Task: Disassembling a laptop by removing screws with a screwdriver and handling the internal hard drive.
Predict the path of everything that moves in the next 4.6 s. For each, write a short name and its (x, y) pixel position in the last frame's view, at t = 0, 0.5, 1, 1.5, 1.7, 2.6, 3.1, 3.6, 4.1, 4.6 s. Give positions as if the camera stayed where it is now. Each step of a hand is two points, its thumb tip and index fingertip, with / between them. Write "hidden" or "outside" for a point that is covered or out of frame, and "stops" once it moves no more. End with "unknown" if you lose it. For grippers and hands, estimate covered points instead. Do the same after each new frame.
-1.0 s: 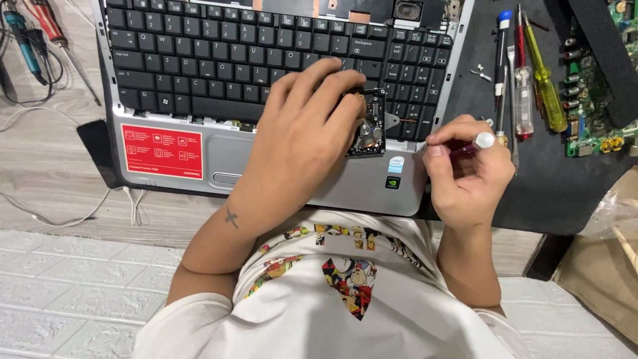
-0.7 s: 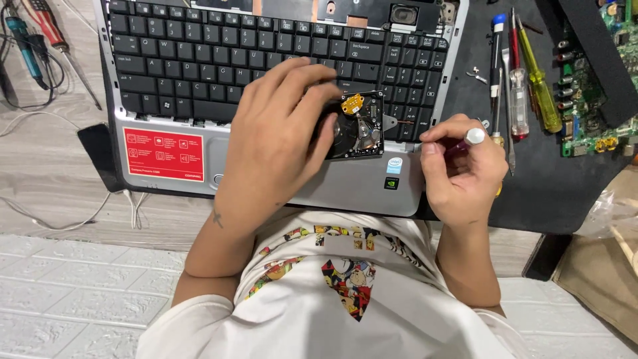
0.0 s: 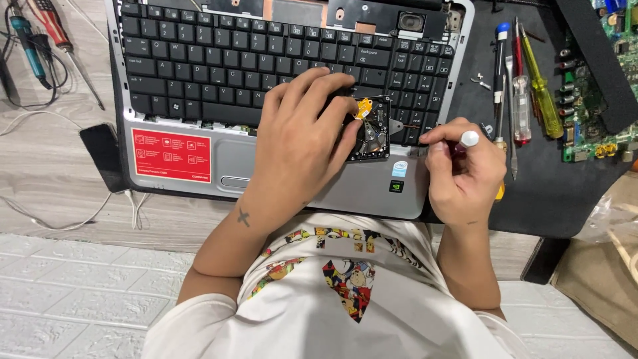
purple precision screwdriver with silver cap: (461, 148) (456, 149) (459, 151) (452, 150) (451, 150) (386, 142) (382, 147) (383, 145) (392, 145) (419, 169)
left hand: (356, 116)/(349, 113) (357, 110)/(354, 112) (360, 135)/(351, 132) (353, 136)/(359, 109) (368, 146)/(385, 107) (340, 136)/(341, 110) (337, 132)/(342, 106) (288, 145)/(286, 119) (299, 160)/(293, 127) (308, 167)/(303, 119)
right hand: (440, 140)/(427, 141) (438, 141)/(423, 142) (448, 149)/(421, 139) (432, 139)/(420, 139) (430, 138)/(418, 138) (381, 132)/(367, 94) (372, 132)/(370, 123) (383, 135)/(363, 105) (379, 134)/(384, 121) (397, 147)/(405, 141)

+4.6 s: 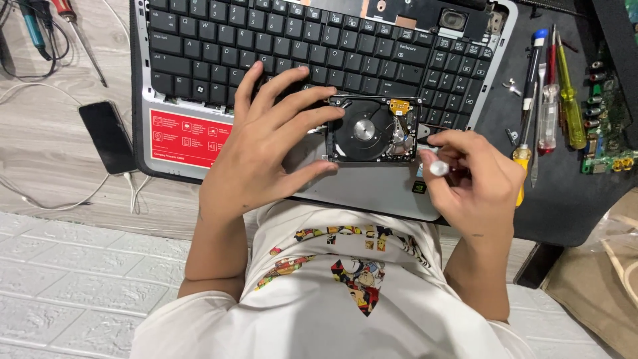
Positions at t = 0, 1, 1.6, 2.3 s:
opened hard drive: (373, 130) (386, 132) (398, 134) (407, 152)
purple precision screwdriver with silver cap: (449, 172) (462, 187) (474, 210) (514, 136)
left hand: (341, 163)/(339, 112) (348, 150)/(344, 109) (379, 178)/(353, 67) (404, 190)/(352, 98)
right hand: (427, 147)/(436, 142) (433, 158)/(437, 146) (436, 179)/(436, 168) (512, 141)/(527, 119)

